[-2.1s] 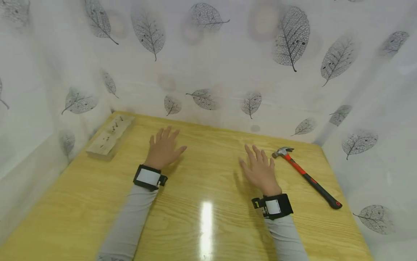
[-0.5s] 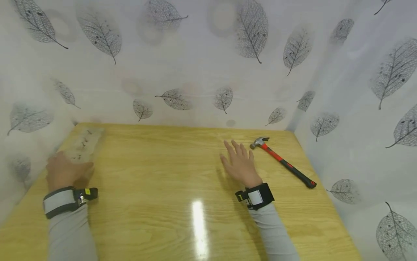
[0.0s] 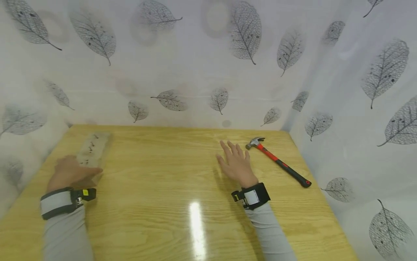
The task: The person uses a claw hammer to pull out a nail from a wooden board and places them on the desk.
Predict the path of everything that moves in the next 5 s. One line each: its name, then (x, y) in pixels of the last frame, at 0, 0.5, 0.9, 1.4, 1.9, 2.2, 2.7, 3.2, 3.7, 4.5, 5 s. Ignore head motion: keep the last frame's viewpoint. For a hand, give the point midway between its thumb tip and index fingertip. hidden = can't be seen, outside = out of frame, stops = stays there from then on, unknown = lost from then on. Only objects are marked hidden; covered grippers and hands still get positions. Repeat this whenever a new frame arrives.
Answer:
wooden block: (91, 154) (112, 153) (129, 151) (149, 151) (166, 155) (173, 157) (184, 161) (191, 161) stops
left hand: (86, 167) (108, 162) (128, 161) (146, 158) (165, 163) (172, 164) (183, 169) (195, 169) (195, 168) (194, 167) (187, 158)

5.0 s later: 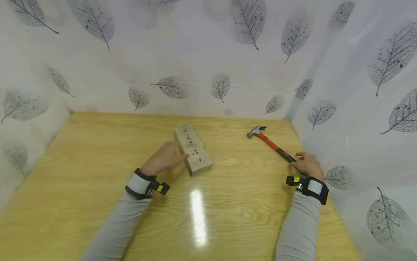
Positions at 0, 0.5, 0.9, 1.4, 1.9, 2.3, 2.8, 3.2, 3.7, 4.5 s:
red and black claw hammer: (279, 150) (277, 150) (274, 146) (258, 138) (219, 139) (191, 148) (186, 152) (181, 149) (178, 138) (190, 141)
left hand: (188, 147) (178, 141) (170, 139) (177, 136) (194, 141) (198, 148) (190, 158) (181, 155) (184, 149) (196, 156)
right hand: (294, 159) (286, 160) (281, 159) (267, 149) (235, 150) (212, 157) (205, 159) (202, 136) (203, 121) (208, 123)

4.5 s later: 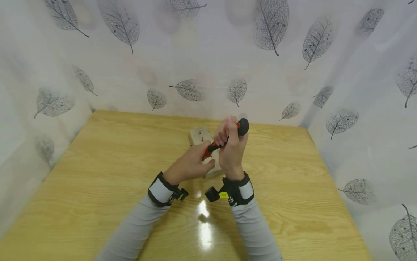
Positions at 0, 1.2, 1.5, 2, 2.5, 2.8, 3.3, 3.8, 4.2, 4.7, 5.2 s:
red and black claw hammer: (214, 146) (221, 138) (219, 125) (210, 120) (207, 118) (208, 120) (217, 130) (223, 135) (229, 137) stops
left hand: (212, 160) (197, 155) (197, 155) (196, 155) (195, 156) (195, 156) (195, 155) (196, 154) (196, 154) (196, 151) (206, 146)
right hand: (228, 128) (228, 108) (219, 93) (204, 89) (200, 85) (204, 88) (222, 104) (232, 112) (241, 115) (247, 118) (245, 119)

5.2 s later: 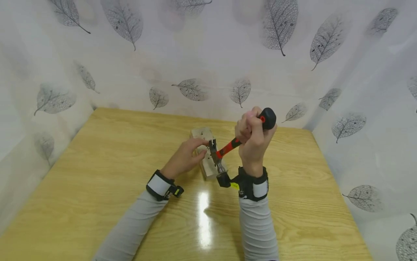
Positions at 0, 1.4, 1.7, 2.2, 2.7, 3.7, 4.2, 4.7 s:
metal nail: (212, 144) (204, 145) (206, 148) (206, 149) (205, 148) (146, 140) (138, 146) (136, 147)
left hand: (208, 148) (204, 150) (204, 151) (206, 153) (203, 153) (145, 143) (136, 147) (135, 141)
right hand: (250, 122) (251, 123) (254, 122) (256, 122) (251, 120) (246, 120) (242, 118) (241, 117)

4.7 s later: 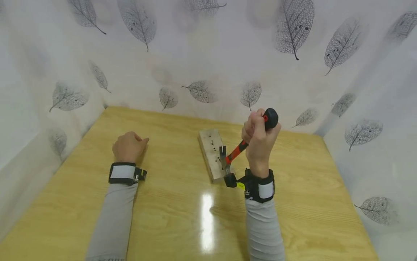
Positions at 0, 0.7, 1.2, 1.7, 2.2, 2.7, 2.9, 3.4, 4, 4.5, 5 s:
red and black claw hammer: (243, 145) (234, 141) (227, 128) (218, 121) (214, 117) (219, 119) (223, 122) (230, 124) (243, 133) (250, 136) (252, 139)
metal nail: hidden hidden hidden hidden hidden hidden hidden (212, 135) (221, 134) (227, 133) (222, 134)
left hand: (144, 141) (204, 151) (203, 151) (203, 152) (203, 153) (202, 150) (203, 150) (202, 149) (203, 150) (205, 150) (214, 143)
right hand: (254, 120) (239, 121) (224, 100) (208, 92) (203, 89) (213, 89) (222, 92) (238, 98) (258, 116) (268, 121) (273, 124)

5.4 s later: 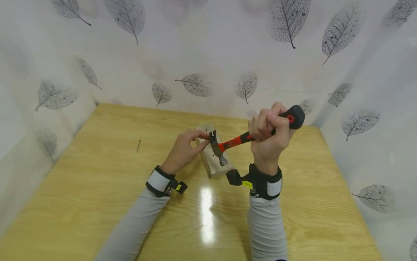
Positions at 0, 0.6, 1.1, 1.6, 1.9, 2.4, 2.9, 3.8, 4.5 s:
red and black claw hammer: (246, 137) (244, 139) (245, 138) (241, 136) (242, 137) (242, 135) (243, 134) (225, 119) (213, 108)
metal nail: (211, 136) (206, 135) (164, 134) (146, 143) (146, 143) (145, 145) stops
left hand: (209, 141) (204, 136) (162, 139) (142, 144) (142, 148) (156, 136) (201, 145) stops
right hand: (270, 121) (266, 121) (264, 118) (259, 115) (260, 115) (257, 114) (256, 113) (225, 90) (206, 78)

